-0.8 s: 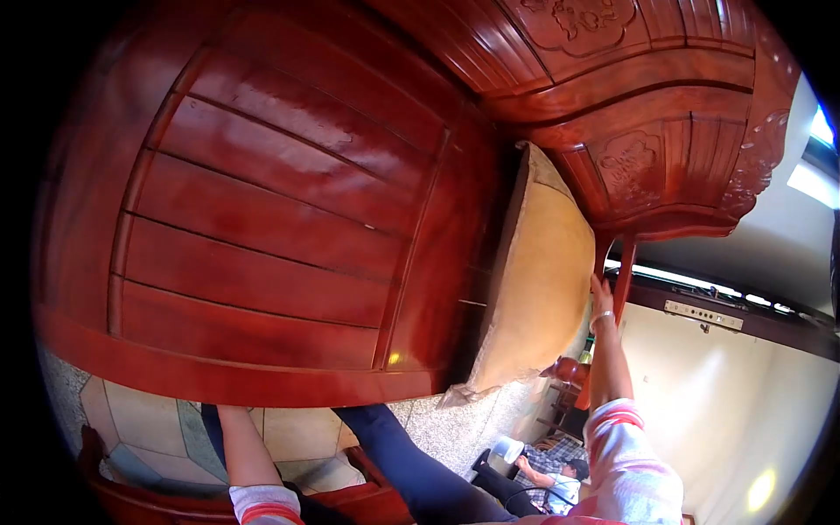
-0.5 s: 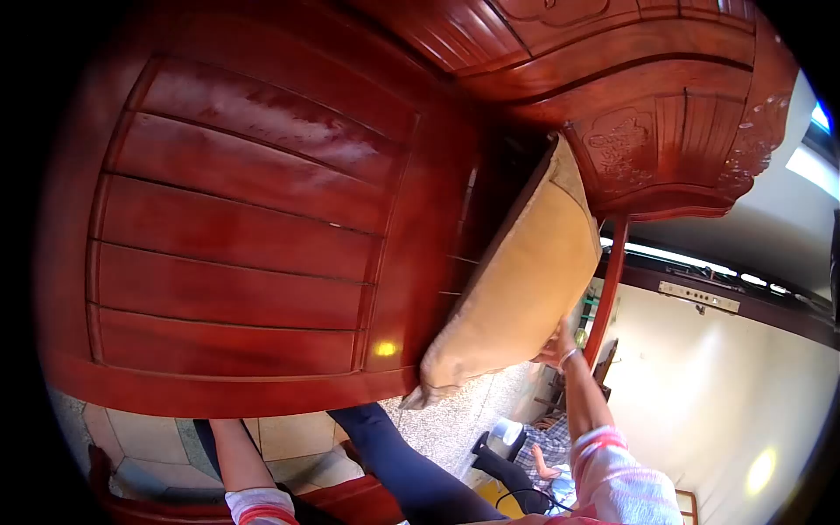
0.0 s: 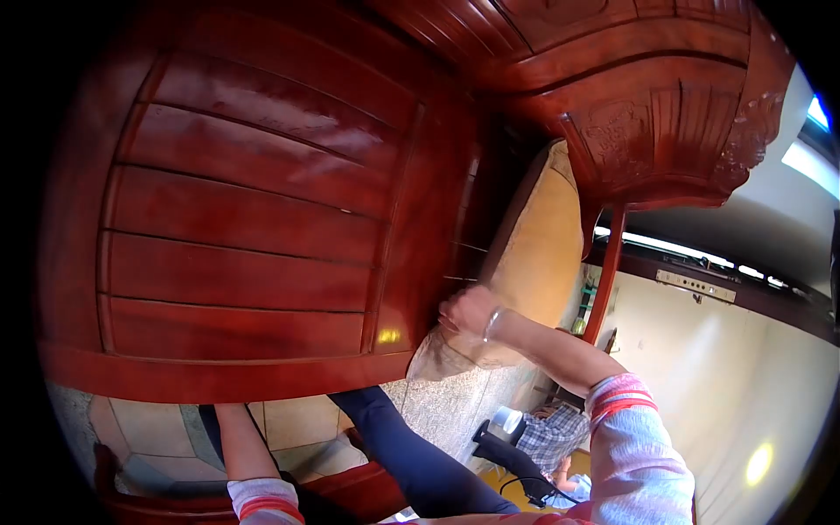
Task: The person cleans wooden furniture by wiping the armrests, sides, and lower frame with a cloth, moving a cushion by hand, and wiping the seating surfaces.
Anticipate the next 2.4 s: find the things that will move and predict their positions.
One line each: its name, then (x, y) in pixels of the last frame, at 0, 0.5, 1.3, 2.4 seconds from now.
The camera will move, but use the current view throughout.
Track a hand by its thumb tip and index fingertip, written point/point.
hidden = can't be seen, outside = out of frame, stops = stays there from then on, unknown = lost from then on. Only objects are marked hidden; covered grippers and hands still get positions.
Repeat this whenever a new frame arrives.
tan cushion: (525, 262) (428, 226) (484, 240) (484, 240)
left hand: (204, 346)/(204, 339) (206, 345)/(207, 340) (244, 351)/(244, 343) unknown
right hand: (441, 322)/(455, 316) (408, 265)/(394, 216) (499, 337)/(499, 303) unknown

